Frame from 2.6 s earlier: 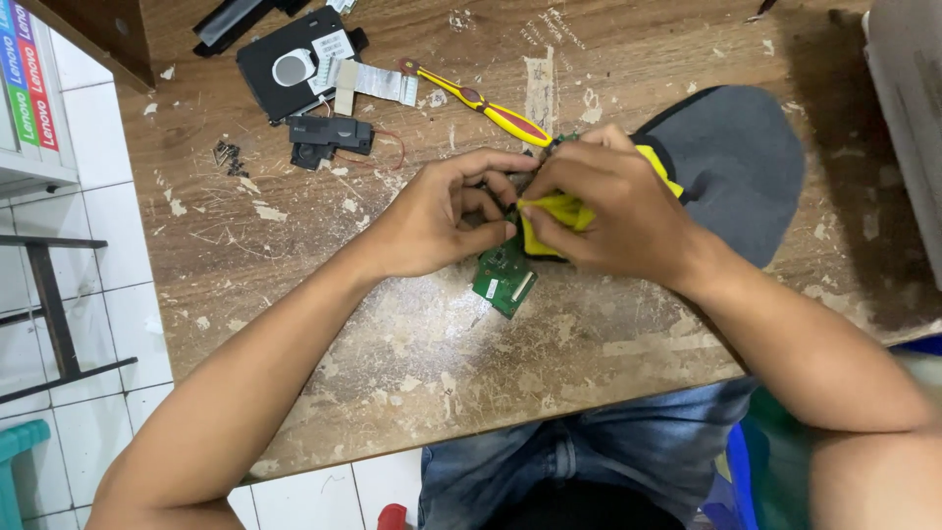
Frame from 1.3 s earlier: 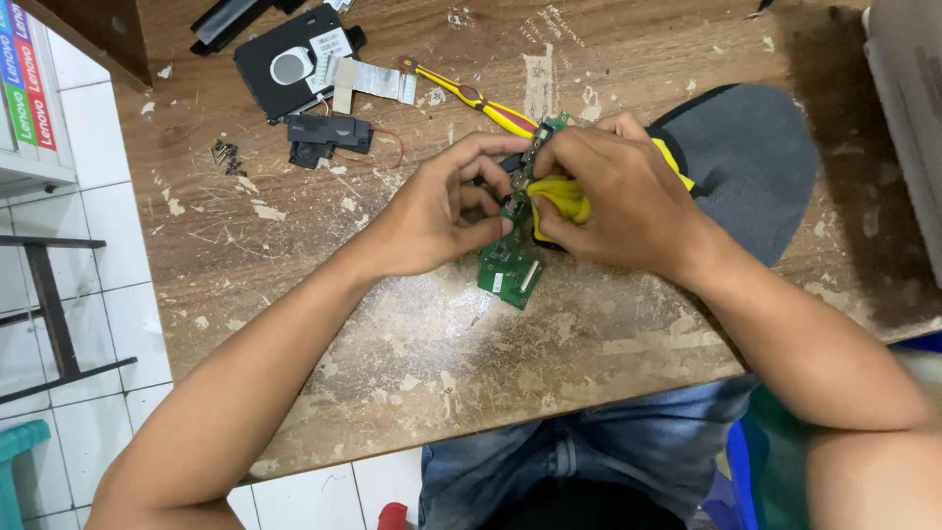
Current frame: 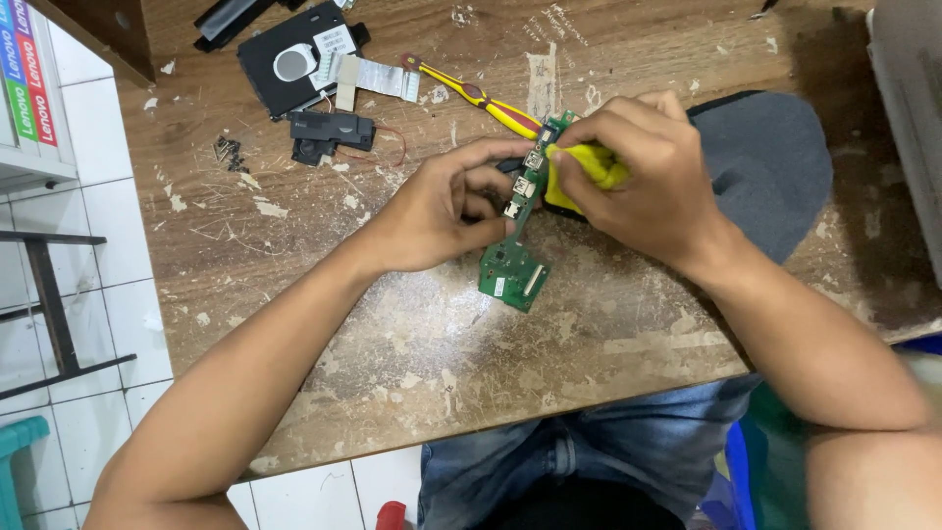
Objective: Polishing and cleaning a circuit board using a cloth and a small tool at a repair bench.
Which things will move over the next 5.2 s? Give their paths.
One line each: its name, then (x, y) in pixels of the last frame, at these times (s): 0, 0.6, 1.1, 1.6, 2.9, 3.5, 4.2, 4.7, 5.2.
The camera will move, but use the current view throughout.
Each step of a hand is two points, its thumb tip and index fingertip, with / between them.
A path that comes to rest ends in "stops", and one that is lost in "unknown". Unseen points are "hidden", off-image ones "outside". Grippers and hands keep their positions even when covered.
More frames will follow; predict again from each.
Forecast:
green L-shaped circuit board: (520, 218) (519, 212) (523, 205) (518, 220) (520, 215) (511, 253) (511, 253) (520, 206) (520, 203)
yellow and grey cloth: (724, 174) (720, 174) (718, 174) (707, 170) (718, 168) (703, 167) stops
left hand: (511, 232)/(535, 149) (511, 236)/(532, 156) (514, 235)/(532, 151) (517, 244)/(539, 165) (515, 238)/(536, 159) (517, 237)/(540, 153) (518, 236)/(541, 154) (520, 232)/(532, 136) (516, 232)/(526, 129)
right hand: (555, 153)/(565, 152) (552, 166)/(553, 163) (546, 179)/(549, 175) (535, 186)/(535, 183) (542, 196)/(544, 195) (526, 203)/(534, 198) (528, 206)/(531, 202) (534, 203)/(542, 202) (526, 207)/(532, 204)

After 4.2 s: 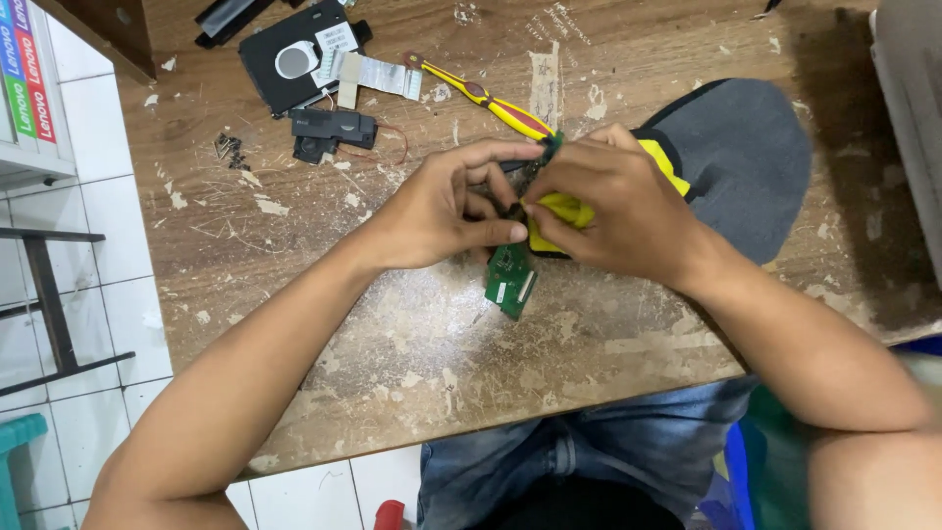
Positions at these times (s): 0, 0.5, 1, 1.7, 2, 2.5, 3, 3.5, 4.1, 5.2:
green L-shaped circuit board: (512, 253) (521, 206) (521, 203) (524, 192) (523, 199) (523, 218) (528, 209) (531, 199) (535, 189) (523, 165)
left hand: (519, 237)/(542, 154) (521, 232)/(533, 136) (517, 232)/(527, 130) (517, 219)/(531, 140) (499, 213)/(533, 140) (502, 245)/(542, 159) (505, 268)/(541, 159) (509, 269)/(543, 154) (508, 267)/(544, 160) (511, 227)/(527, 127)
right hand: (529, 207)/(532, 202) (535, 204)/(543, 202) (527, 207)/(533, 204) (520, 226)/(526, 224) (540, 225)/(539, 209) (537, 194)/(543, 186) (542, 182)/(544, 174) (532, 210)/(540, 203) (544, 233)/(540, 219) (551, 209)/(537, 186)

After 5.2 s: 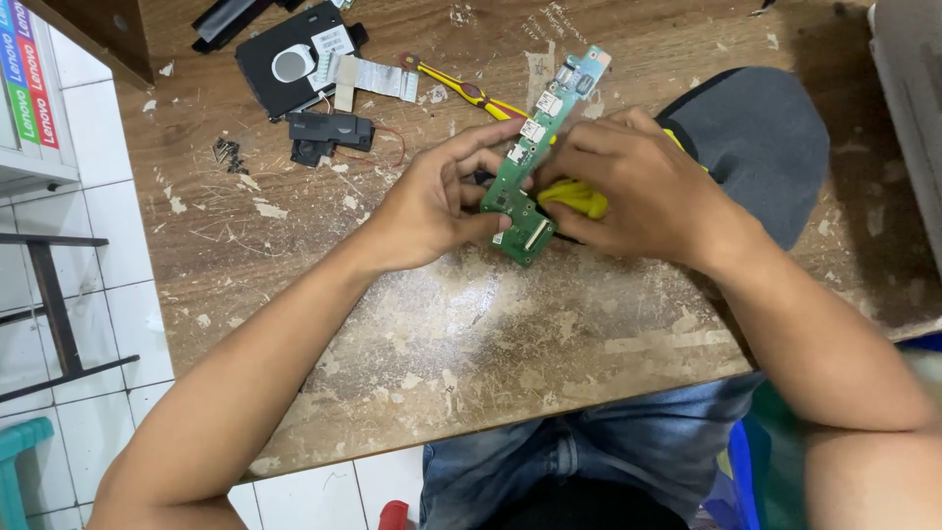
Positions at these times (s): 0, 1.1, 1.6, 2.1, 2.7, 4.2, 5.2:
green L-shaped circuit board: (523, 165) (479, 160) (478, 158) (472, 150) (468, 149) (476, 207) (477, 227)
yellow and grey cloth: (721, 156) (732, 162) (716, 168) (721, 170) (718, 170) (750, 159) (745, 155)
left hand: (511, 227)/(527, 126) (526, 216)/(516, 180) (522, 225)/(519, 186) (518, 216)/(510, 168) (517, 213)/(505, 167) (542, 238)/(528, 114) (547, 248)/(530, 148)
right hand: (551, 209)/(537, 186) (558, 188)/(574, 174) (540, 197)/(560, 192) (560, 201)/(561, 188) (555, 195)/(554, 189) (567, 165)/(577, 156) (565, 176)/(573, 165)

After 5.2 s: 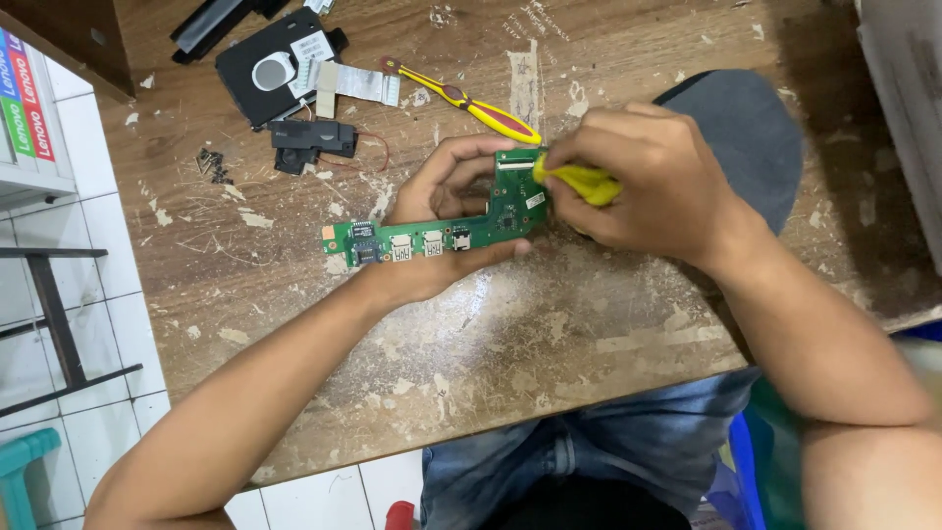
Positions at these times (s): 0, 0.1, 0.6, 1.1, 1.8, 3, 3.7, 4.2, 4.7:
green L-shaped circuit board: (461, 231) (461, 229) (463, 233) (469, 243) (470, 248) (470, 234) (465, 221) stops
yellow and grey cloth: (727, 150) (714, 150) (706, 150) (706, 154) (730, 170) (700, 167) (713, 164) (736, 165) (736, 165)
left hand: (532, 250)/(511, 149) (531, 246)/(508, 148) (531, 251)/(505, 152) (536, 249)/(506, 172) (542, 260)/(519, 169) (528, 245)/(535, 150) (534, 237)/(522, 129) (538, 239)/(522, 138) (540, 242)/(528, 145)
right hand: (548, 176)/(555, 165) (537, 195)/(546, 184) (535, 210)/(541, 201) (526, 217)/(532, 208) (545, 188)/(550, 181) (523, 235)/(515, 230) (536, 195)/(535, 188) (548, 172)/(556, 165) (550, 168)/(552, 160)

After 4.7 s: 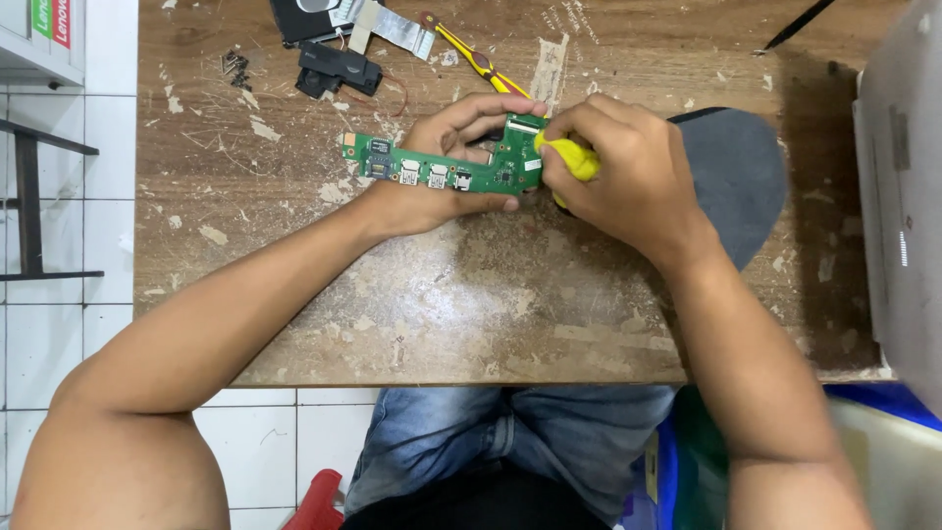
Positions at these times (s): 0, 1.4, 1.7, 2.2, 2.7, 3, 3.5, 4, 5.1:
yellow and grey cloth: (714, 180) (691, 173) (691, 173) (711, 173) (716, 170) (717, 170) (713, 170) (694, 170) (714, 175)
right hand: (550, 146)/(554, 138) (530, 184)/(533, 177) (528, 189)/(532, 181) (549, 164)/(555, 162) (552, 161)/(559, 158) (557, 155)/(560, 153) (557, 154)/(558, 153) (534, 180)/(539, 174) (551, 147)/(561, 147)

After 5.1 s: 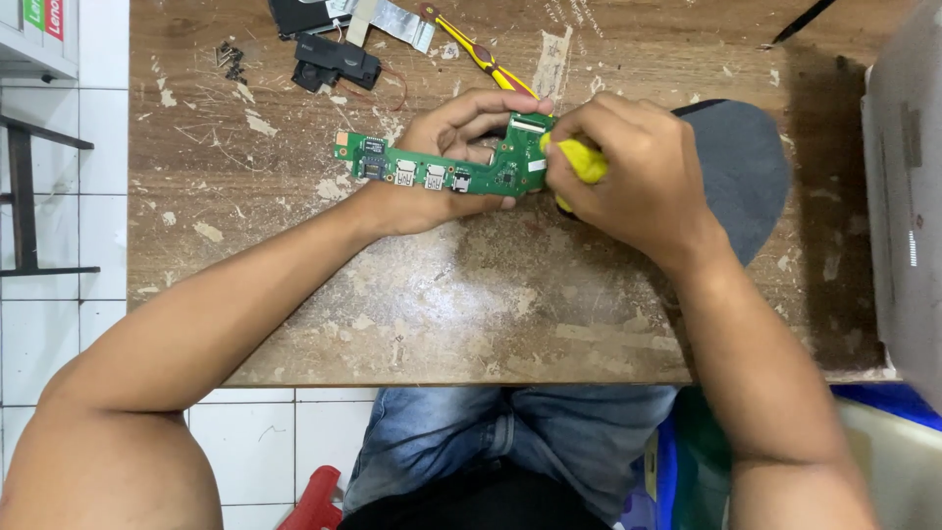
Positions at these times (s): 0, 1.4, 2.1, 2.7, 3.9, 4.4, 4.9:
yellow and grey cloth: (721, 174) (720, 165) (718, 163) (722, 159) (712, 147) (712, 145) (734, 144)
left hand: (520, 207)/(535, 111) (516, 232)/(547, 148) (509, 230)/(541, 146) (513, 232)/(513, 175) (506, 238)/(479, 204) (505, 239)/(481, 202) (506, 214)/(473, 181)
right hand: (554, 144)/(565, 144) (556, 155)/(560, 151) (561, 163)/(559, 146) (564, 168)/(557, 154) (557, 168)/(553, 165) (555, 165)/(550, 162) (580, 157)/(569, 147)

